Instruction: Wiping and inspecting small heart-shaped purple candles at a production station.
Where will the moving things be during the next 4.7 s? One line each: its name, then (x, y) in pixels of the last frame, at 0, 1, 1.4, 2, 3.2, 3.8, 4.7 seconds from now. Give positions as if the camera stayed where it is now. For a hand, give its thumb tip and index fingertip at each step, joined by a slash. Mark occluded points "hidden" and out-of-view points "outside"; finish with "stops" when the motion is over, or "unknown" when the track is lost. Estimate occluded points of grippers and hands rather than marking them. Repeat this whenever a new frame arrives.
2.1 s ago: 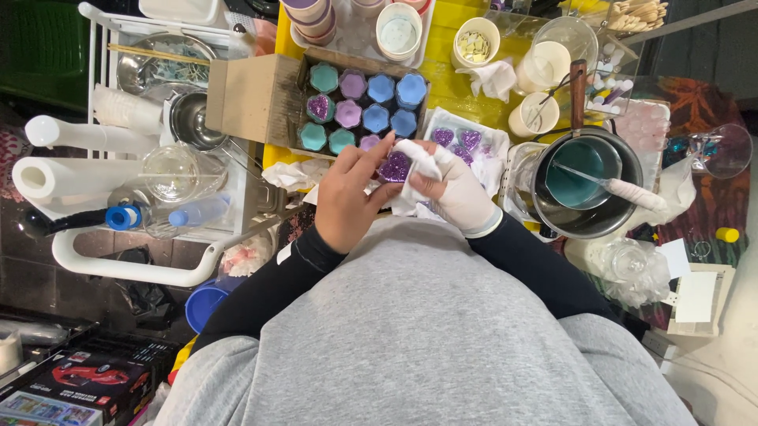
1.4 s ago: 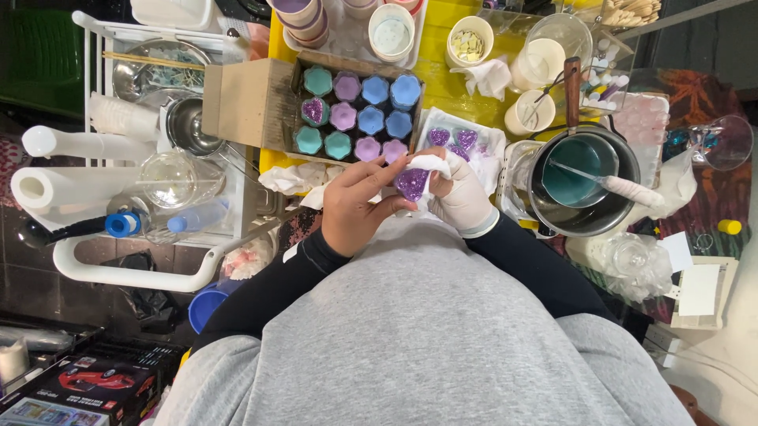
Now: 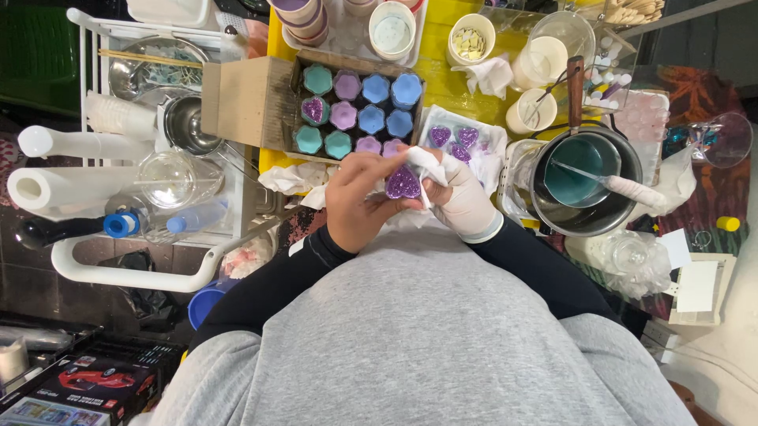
purple glitter heart candle: (403, 183) (404, 181) (412, 195) (401, 177) (405, 173) (409, 186) (296, 90)
crumpled white tissue: (425, 169) (429, 174) (435, 171) (430, 171) (434, 173) (435, 181) (435, 190)
left hand: (420, 206)/(401, 155) (416, 207)/(405, 153) (423, 220)/(419, 167) (416, 202)/(401, 143) (411, 196)/(402, 154) (409, 204)/(407, 162) (311, 102)/(285, 76)
right hand: (427, 181)/(408, 151) (422, 195)/(413, 161) (423, 169)/(423, 163) (425, 185)/(415, 159) (428, 168)/(425, 161) (430, 183)/(430, 170) (454, 165)/(441, 163)

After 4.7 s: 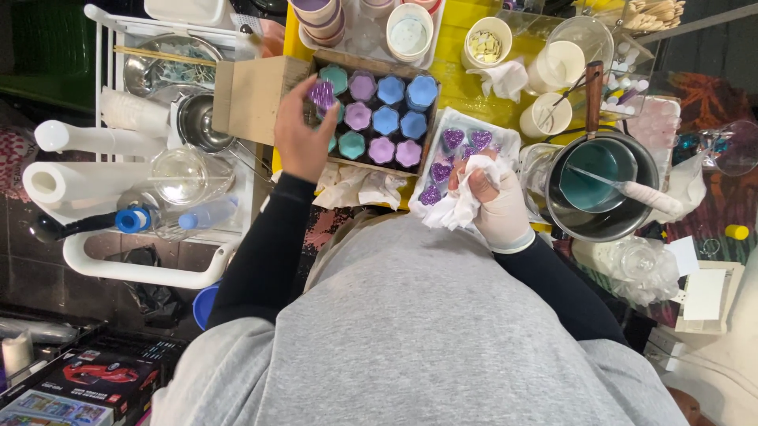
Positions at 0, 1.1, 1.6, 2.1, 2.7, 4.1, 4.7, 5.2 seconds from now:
purple glitter heart candle: (321, 95) (336, 77) (342, 74) stops
purple glitter heart candle: (452, 138) (452, 138) (452, 138) (464, 140) (484, 143) (482, 178) (473, 178) (471, 191)
crumpled white tissue: (459, 198) (486, 192) (545, 212) (555, 227) (513, 183) (495, 176) stops
left hand: (336, 106)/(312, 81) (350, 91)/(330, 68) (431, 178)/(427, 155) (457, 134)/(456, 126) (492, 166)/(486, 130) (480, 202)/(495, 165) (461, 194)/(477, 140) (470, 211)/(484, 164)
right hand: (480, 173)/(465, 170) (516, 173)/(500, 164) (582, 200)/(569, 188) (587, 215)/(573, 206) (530, 176)/(536, 158) (502, 168)/(479, 152) (500, 178)/(472, 148) (477, 183)/(484, 169)

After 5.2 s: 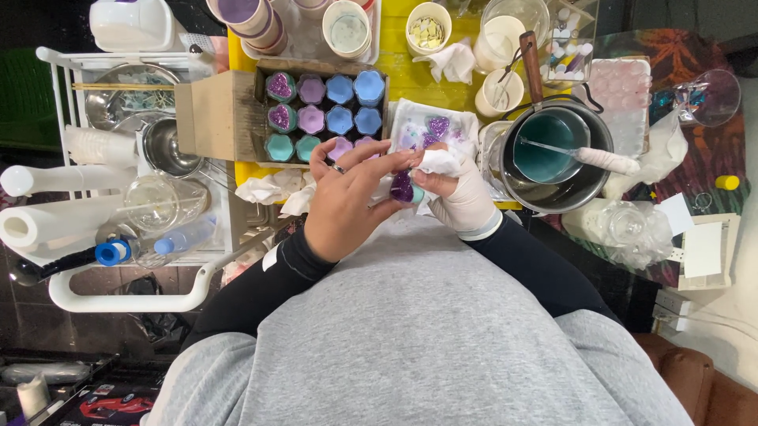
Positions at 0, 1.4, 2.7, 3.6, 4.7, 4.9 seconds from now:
crumpled white tissue: (436, 166) (437, 178) (430, 188) (443, 177) (447, 161) (449, 157)
left hand: (409, 206)/(407, 158) (404, 211)/(396, 176) (400, 209)/(415, 182) (407, 203)/(395, 154) (413, 212)/(393, 154) (412, 210)/(397, 161)
right hand: (418, 176)/(422, 161) (418, 192)/(437, 168) (444, 169)/(419, 154) (425, 186)/(431, 174) (426, 171)/(432, 161) (426, 161)/(425, 151)

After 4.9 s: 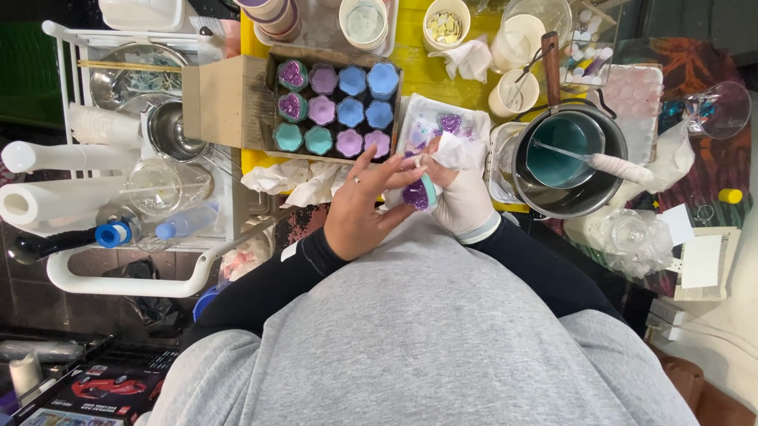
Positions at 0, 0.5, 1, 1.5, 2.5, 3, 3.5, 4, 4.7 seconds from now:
purple glitter heart candle: (418, 193) (401, 184) (337, 165) (276, 138) (284, 134) stops
purple glitter heart candle: (409, 156) (409, 156) (409, 156) (409, 156) (409, 156) (409, 156) (418, 147) (398, 161) (397, 174)
crumpled white tissue: (457, 154) (425, 173) (414, 193) (403, 186) (514, 173) (523, 186) (507, 181) (439, 162) (433, 156)
left hand: (416, 207)/(405, 156) (400, 203)/(390, 140) (345, 181)/(312, 127) (290, 145)/(240, 115) (384, 165)/(378, 147) (429, 168)/(407, 149) (427, 163)/(412, 142) (409, 178)/(400, 148) (402, 193)/(398, 156)
right hand: (434, 157)/(432, 147) (426, 170)/(399, 150) (425, 186)/(405, 161) (414, 174)/(398, 150) (558, 170)/(552, 128) (563, 183)/(551, 144) (536, 178)/(528, 138) (423, 175)/(420, 132) (427, 150)/(408, 146)

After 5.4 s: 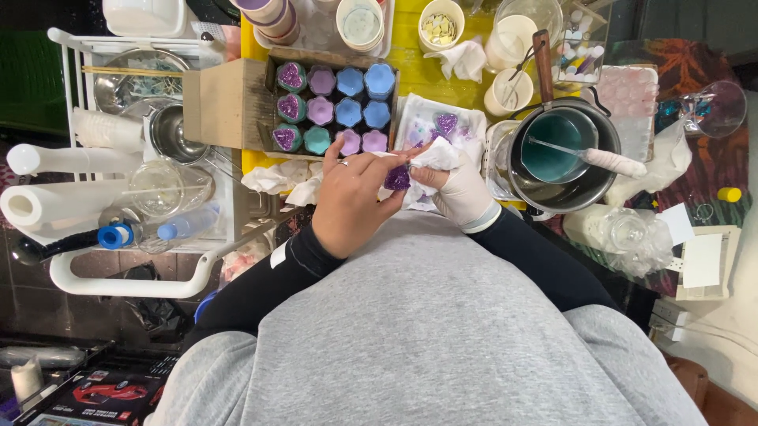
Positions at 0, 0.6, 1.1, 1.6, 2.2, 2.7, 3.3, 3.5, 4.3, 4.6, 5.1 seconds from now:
purple glitter heart candle: (397, 178) (388, 179) (394, 183) (401, 167) (405, 168) (400, 177) (398, 174) (401, 184) (396, 171) (399, 169) (373, 161)
crumpled white tissue: (431, 163) (427, 173) (426, 159) (443, 158) (447, 161) (443, 167) (434, 170) (437, 167) (427, 172) (429, 165) (425, 200)
left hand: (400, 190)/(402, 160) (391, 196)/(388, 166) (394, 198)/(397, 165) (398, 188)/(387, 137) (404, 187)/(382, 156) (407, 194)/(378, 145) (400, 194)/(370, 122) (399, 200)/(375, 124) (399, 189)/(354, 127) (401, 187)/(390, 143) (377, 181)/(370, 139)
right hand: (415, 172)/(411, 153) (409, 192)/(415, 176) (418, 164)/(413, 150) (421, 170)/(406, 141) (418, 176)/(410, 149) (419, 172)/(421, 166) (415, 183)/(411, 153) (415, 177)/(415, 158) (445, 142)/(433, 130) (437, 149)/(402, 133) (450, 186)/(410, 148)

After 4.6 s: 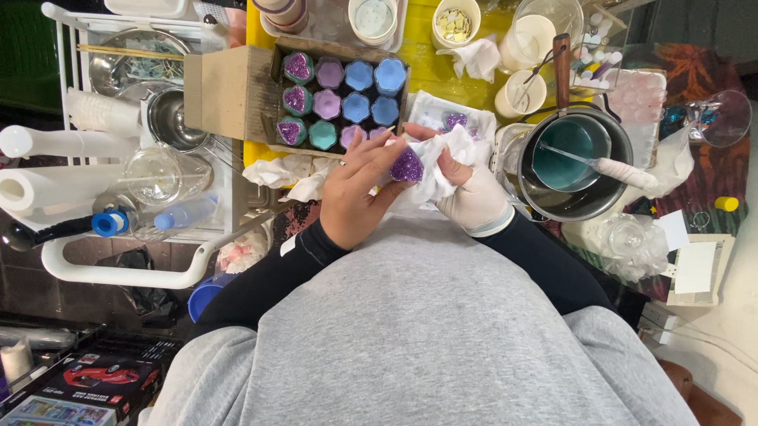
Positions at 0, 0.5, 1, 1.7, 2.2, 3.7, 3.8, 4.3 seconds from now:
purple glitter heart candle: (406, 166) (380, 156) (384, 165) (383, 167) (383, 169) (318, 142) (314, 141) (324, 138)
crumpled white tissue: (438, 163) (432, 199) (420, 184) (493, 192) (480, 191) (432, 173) (439, 177) (474, 194)
left hand: (409, 184)/(401, 139) (385, 177)/(380, 134) (379, 173)/(373, 139) (366, 166)/(379, 140) (387, 198)/(387, 141) (331, 160)/(322, 131) (323, 153)/(314, 129) (331, 156)/(318, 131)
right hand: (448, 147)/(412, 129) (460, 186)/(419, 145) (435, 165)/(414, 128) (521, 183)/(485, 160) (486, 204)/(479, 160) (423, 162)/(420, 155) (436, 163)/(434, 155) (480, 181)/(482, 169)

